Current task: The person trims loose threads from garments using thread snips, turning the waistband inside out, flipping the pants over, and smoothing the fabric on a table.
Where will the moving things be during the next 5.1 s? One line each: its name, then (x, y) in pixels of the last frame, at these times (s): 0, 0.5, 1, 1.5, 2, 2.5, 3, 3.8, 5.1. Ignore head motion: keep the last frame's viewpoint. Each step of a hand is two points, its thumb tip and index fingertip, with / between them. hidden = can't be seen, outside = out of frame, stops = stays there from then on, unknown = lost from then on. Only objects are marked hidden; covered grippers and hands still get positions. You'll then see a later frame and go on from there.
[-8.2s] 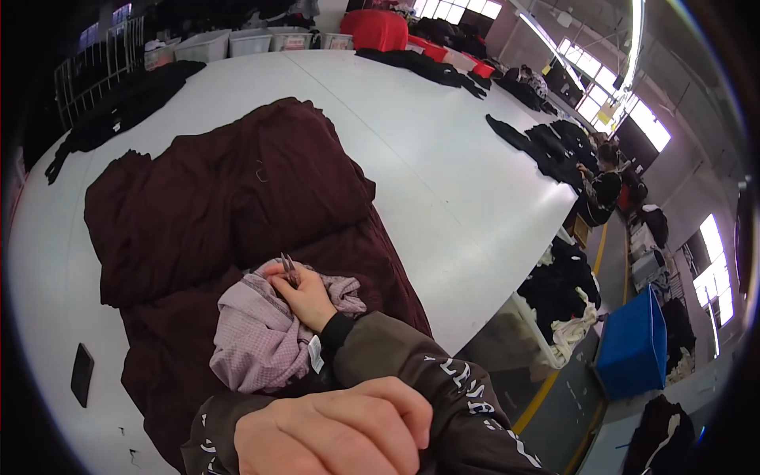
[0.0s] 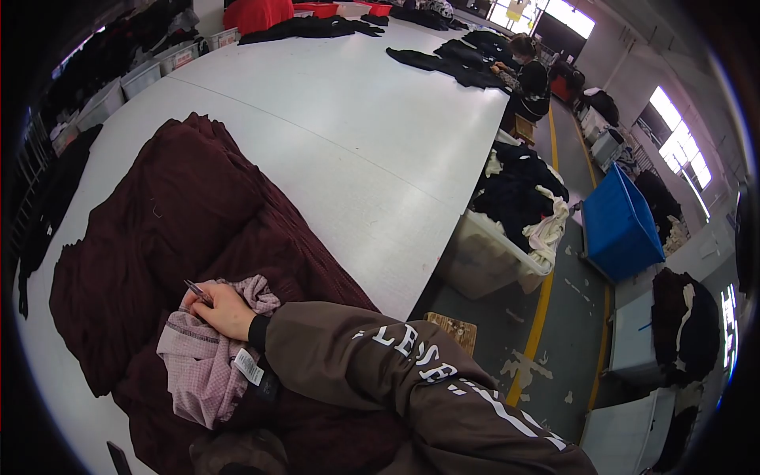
metal thread snips: hidden hidden hidden hidden hidden (429, 383) hidden hidden (447, 342)
maroon pants with pink lining: hidden hidden hidden (220, 353) outside (267, 463) outside (262, 433) (260, 388)

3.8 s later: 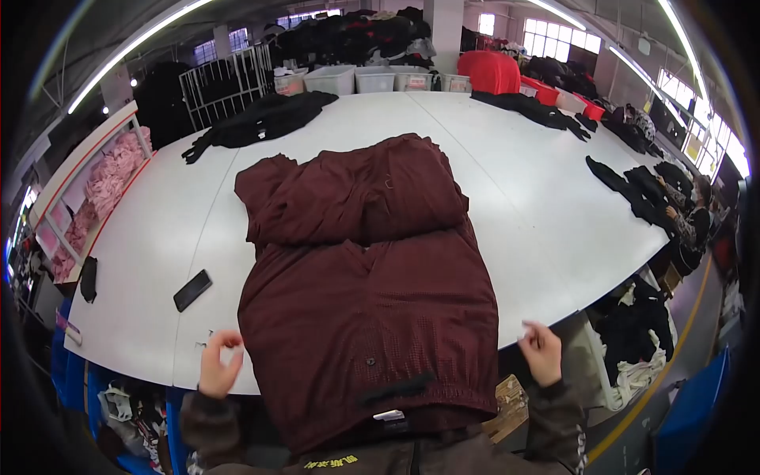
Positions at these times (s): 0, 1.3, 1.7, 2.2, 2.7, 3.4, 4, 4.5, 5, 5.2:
metal thread snips: hidden (519, 344) (539, 337) (420, 275) (416, 278) (462, 299) (523, 326) (518, 362) (509, 401) (505, 408)
maroon pants with pink lining: (370, 327) (393, 313) (389, 330) (380, 381) stops
maroon pants with pink lining: (354, 192) (354, 192) (354, 192) (354, 192) (357, 197) (362, 193) (374, 289) (374, 285) (375, 329) (374, 330)
left hand: (240, 356)/(239, 341) (251, 382)/(264, 375) (299, 443)/(310, 430) (379, 425)/(413, 402) (306, 189)/(304, 186) (342, 176)/(339, 186) (284, 275)/(283, 265) (304, 297)/(300, 279) (299, 439)/(293, 423) (292, 439)/(289, 424)
right hand: (522, 345)/(523, 330) (499, 353)/(496, 343) (517, 346)/(505, 337) (423, 275)/(419, 269) (416, 283)/(415, 273) (417, 272)/(416, 267) (504, 328)/(500, 312) (483, 365)/(482, 347) (498, 405)/(496, 386) (490, 414)/(487, 394)

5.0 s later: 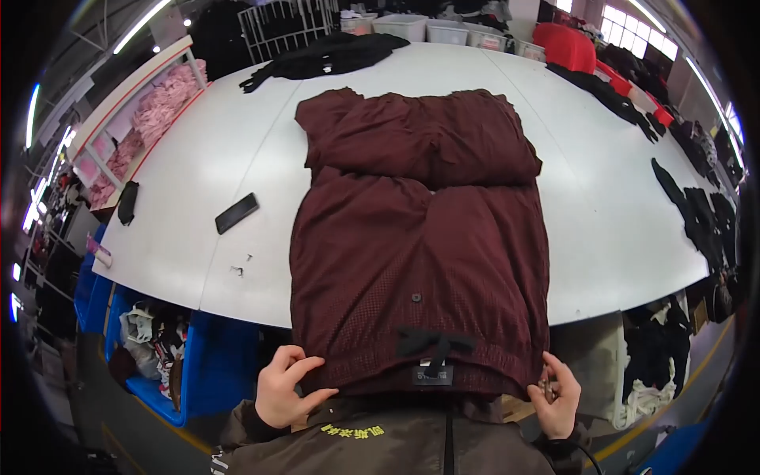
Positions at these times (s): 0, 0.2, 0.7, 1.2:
metal thread snips: (547, 387) (541, 393) (609, 247) (523, 238)
maroon pants with pink lining: (422, 279) (421, 278) (441, 222) (436, 231)
left hand: (325, 386)/(324, 368) (317, 385)/(318, 368) (320, 202)/(351, 196) (393, 210)/(389, 199)
right hand: (536, 388)/(540, 367) (526, 396)/(528, 374) (590, 239)/(575, 234) (506, 234)/(501, 228)

